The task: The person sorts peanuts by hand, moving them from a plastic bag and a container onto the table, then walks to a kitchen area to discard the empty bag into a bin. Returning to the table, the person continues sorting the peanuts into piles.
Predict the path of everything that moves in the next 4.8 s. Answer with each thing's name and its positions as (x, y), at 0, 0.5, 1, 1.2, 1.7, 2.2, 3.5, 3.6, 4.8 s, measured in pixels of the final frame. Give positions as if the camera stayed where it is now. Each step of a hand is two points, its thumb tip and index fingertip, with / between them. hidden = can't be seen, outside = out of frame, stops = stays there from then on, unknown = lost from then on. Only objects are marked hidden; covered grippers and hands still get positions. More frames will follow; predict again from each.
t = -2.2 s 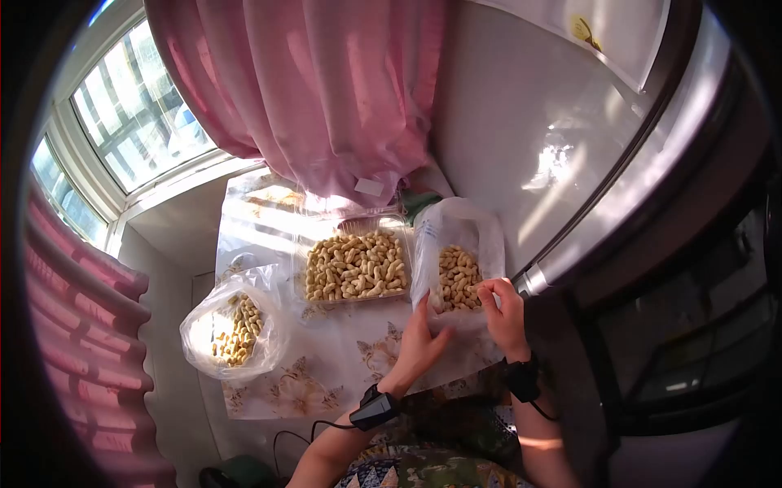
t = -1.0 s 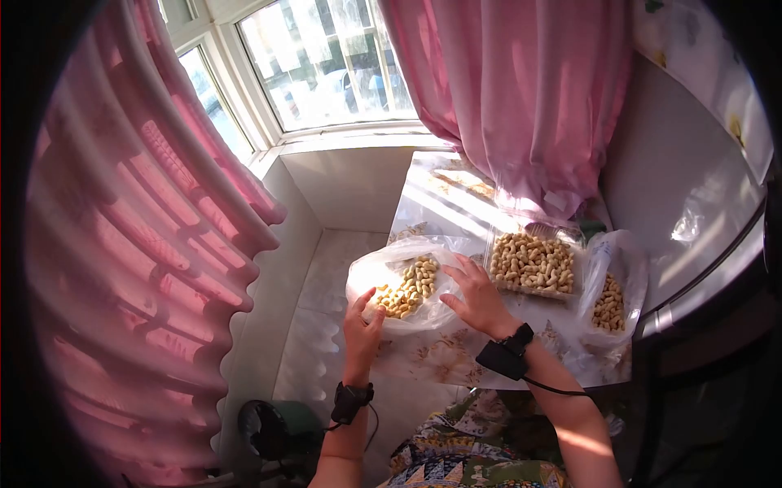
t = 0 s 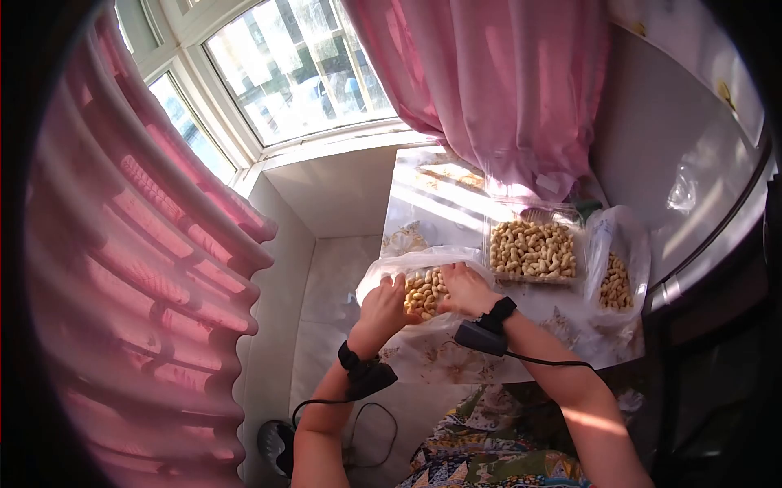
large handful of peanuts: (424, 294) (423, 288) (421, 278) (438, 304) (528, 325) (527, 316) (536, 314) stops
handful of peanuts: hidden hidden hidden (424, 280) (424, 280) (424, 280) (422, 295) (421, 295) (477, 282)
left hand: (418, 322)/(401, 275) (424, 308)/(417, 267) (421, 292)/(420, 259) (439, 321)/(439, 285) (527, 332)/(530, 297) (517, 328)/(525, 295) (423, 319)/(414, 271) (423, 316)/(416, 274) (458, 301)/(471, 267)
right hand: (441, 308)/(443, 272) (428, 304)/(420, 269) (422, 292)/(416, 263) (440, 327)/(435, 292) (527, 334)/(527, 306) (531, 326)/(529, 298) (436, 308)/(431, 266) (433, 309)/(429, 271) (472, 300)/(470, 278)

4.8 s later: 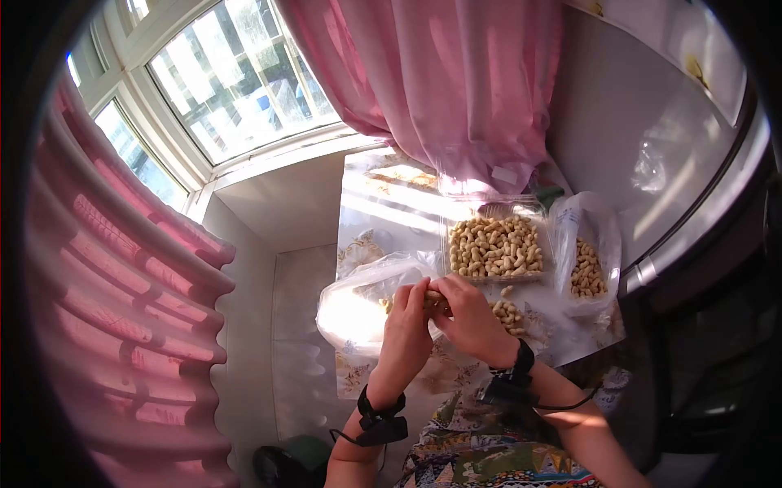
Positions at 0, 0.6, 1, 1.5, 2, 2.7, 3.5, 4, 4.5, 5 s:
translucent white plastic bag: (373, 301) (373, 301) (373, 301) (373, 301) (373, 301) (373, 301) (373, 301) (398, 315) (449, 323) (484, 326)
handful of peanuts: (434, 301) (514, 313) (497, 309) stops
few peanuts: (386, 304) (386, 304) (387, 301) (388, 297) (437, 328) (504, 322) hidden hidden hidden hidden
left hand: (420, 313)/(429, 278) (505, 327)/(516, 298) (427, 318)/(425, 300) (394, 302)/(394, 296) (452, 324)/(451, 315) (506, 325)/(507, 316) (352, 338)/(339, 323) (392, 341)/(373, 311) (420, 346)/(394, 311) (461, 351)/(437, 312)
right hand: (435, 312)/(429, 289) (517, 325)/(515, 305) (525, 327)/(531, 305) (527, 331)/(534, 315) (525, 332)/(535, 315) (520, 296)/(522, 282) (464, 333)/(460, 311) (433, 356)/(429, 317) (497, 333)/(498, 299) (533, 323)/(535, 297)

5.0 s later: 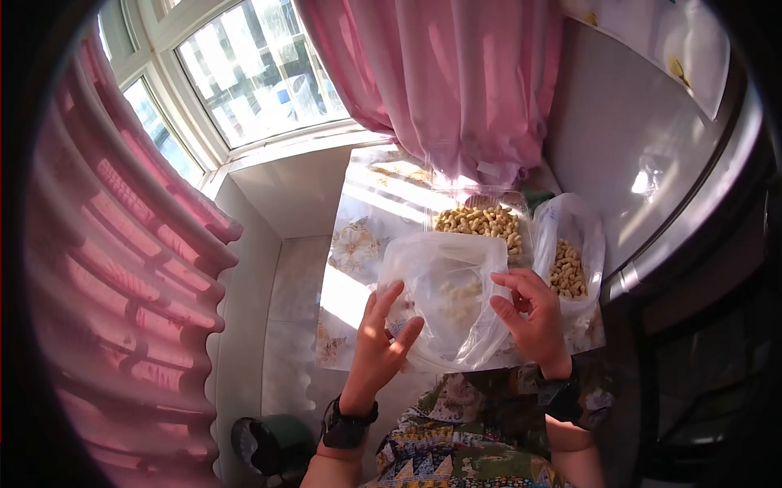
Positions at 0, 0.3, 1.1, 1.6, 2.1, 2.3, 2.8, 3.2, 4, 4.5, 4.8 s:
translucent white plastic bag: (445, 299) (452, 295) (492, 329) (493, 340) (558, 360) (571, 377) (622, 355) (619, 346) hidden hidden hidden
left hand: (421, 320)/(403, 281) (421, 319)/(402, 277) (439, 352)/(433, 300) (466, 365)/(456, 308) (508, 447)/(542, 363) (517, 435)/(555, 378) (593, 404)/(617, 370) (600, 385)/(610, 356) unknown
right hand: (491, 300)/(494, 276) (537, 301)/(542, 275) (564, 305)/(541, 287) (543, 326)/(512, 304) (572, 361)/(568, 340) (583, 389)/(577, 363) (613, 367)/(611, 360) (621, 357)/(615, 353) unknown

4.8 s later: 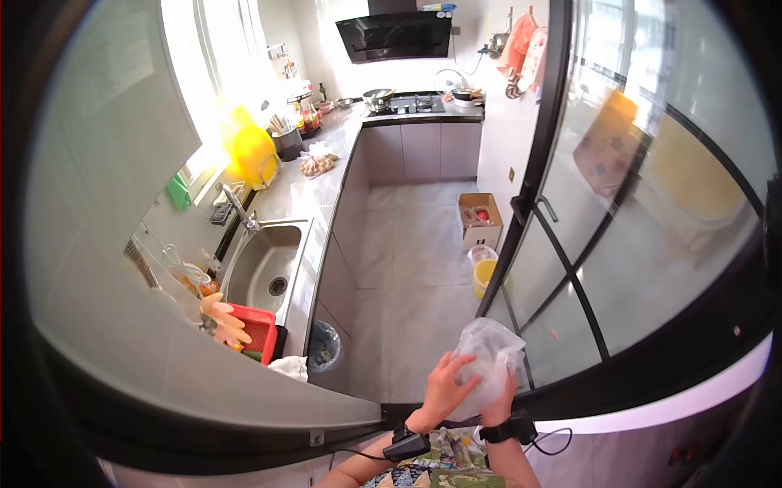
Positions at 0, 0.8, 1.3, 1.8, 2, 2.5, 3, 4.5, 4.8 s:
translucent white plastic bag: (489, 360) (440, 196) (464, 194) (486, 205) (490, 221) (496, 242) (490, 262) stops
left hand: (478, 376)/(474, 357) (445, 195)/(449, 191) (471, 183)/(475, 183) (496, 200)/(499, 207) (497, 222)/(497, 224) (494, 233)/(495, 235) (484, 251)/(482, 252) stops
right hand: (503, 364)/(496, 355) (453, 207)/(445, 206) (472, 194)/(470, 193) (485, 197)/(490, 201) (499, 215)/(493, 214) (502, 252)/(496, 249) (492, 273)/(487, 273) (489, 262)/(488, 267) (489, 260)/(489, 265)

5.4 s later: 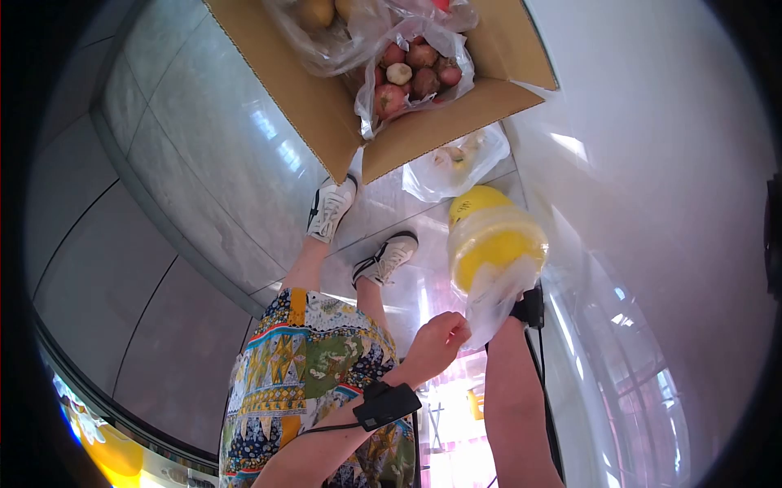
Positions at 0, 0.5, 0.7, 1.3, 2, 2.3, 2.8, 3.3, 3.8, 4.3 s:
translucent white plastic bag: (495, 299) (497, 437) outside outside hidden hidden hidden outside hidden outside
left hand: (467, 331)/(462, 331) (467, 375)/(473, 371) outside/(479, 468) unknown
right hand: (497, 271)/(506, 266) (541, 407)/(543, 391) outside unknown

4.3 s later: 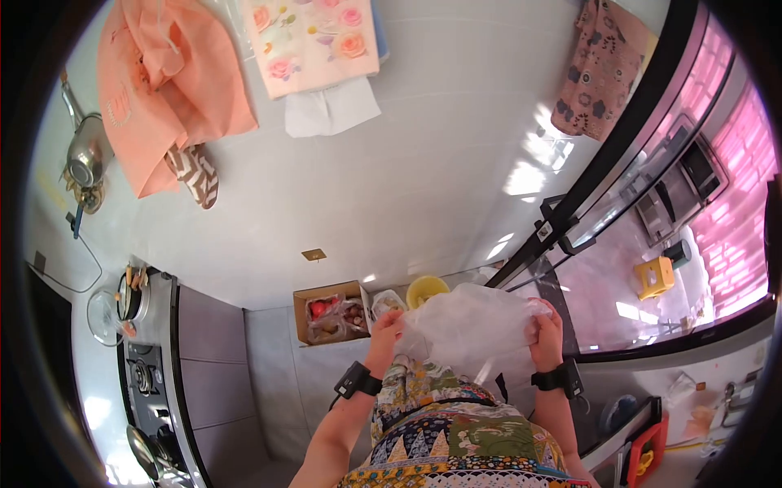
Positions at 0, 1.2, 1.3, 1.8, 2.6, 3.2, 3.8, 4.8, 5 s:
translucent white plastic bag: (468, 329) (470, 338) (474, 338) (478, 322) (450, 327) (500, 332) (557, 344) (656, 275) (661, 264)
left hand: (399, 322)/(400, 313) (417, 326)/(425, 313) (418, 328)/(427, 312) (436, 300)/(435, 289) (457, 330)/(458, 317) (464, 330)/(462, 313) (529, 337)/(541, 330) (642, 268)/(645, 264) (655, 255)/(658, 252)
right hand: (532, 312)/(532, 299) (525, 324)/(524, 311) (534, 326)/(531, 316) (514, 323)/(514, 314) (479, 347)/(475, 338) (539, 331)/(525, 324) (576, 361)/(570, 351) (662, 279)/(669, 275) (662, 277)/(664, 266)

